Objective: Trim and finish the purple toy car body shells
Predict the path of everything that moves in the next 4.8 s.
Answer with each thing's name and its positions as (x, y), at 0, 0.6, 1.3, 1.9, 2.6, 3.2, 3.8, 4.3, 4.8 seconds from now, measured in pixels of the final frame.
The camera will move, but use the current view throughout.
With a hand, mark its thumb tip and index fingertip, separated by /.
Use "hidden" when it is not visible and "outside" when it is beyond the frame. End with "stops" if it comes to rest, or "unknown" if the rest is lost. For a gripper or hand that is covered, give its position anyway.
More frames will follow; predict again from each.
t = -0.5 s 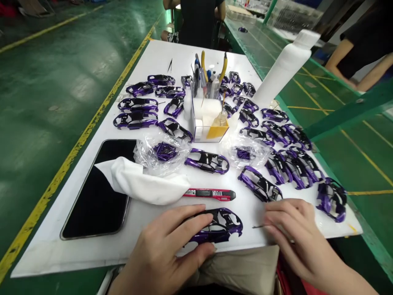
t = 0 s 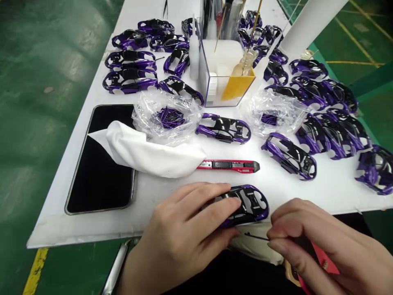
thin dark plastic trim strip: (257, 237) (244, 229) (245, 226) (247, 225) hidden hidden hidden hidden hidden
left hand: (232, 219)/(239, 204) (235, 226)/(239, 210) (234, 221)/(238, 210) (235, 217)/(239, 209) (232, 216)/(236, 209) (232, 227)/(240, 212) (223, 217)/(236, 211) (222, 218)/(234, 214) (228, 213)/(237, 208)
right hand: (268, 236)/(274, 248) (257, 229)/(259, 240) (255, 230)/(257, 238) (262, 226)/(257, 231) (255, 221)/(253, 218) (254, 220)/(253, 224) stops

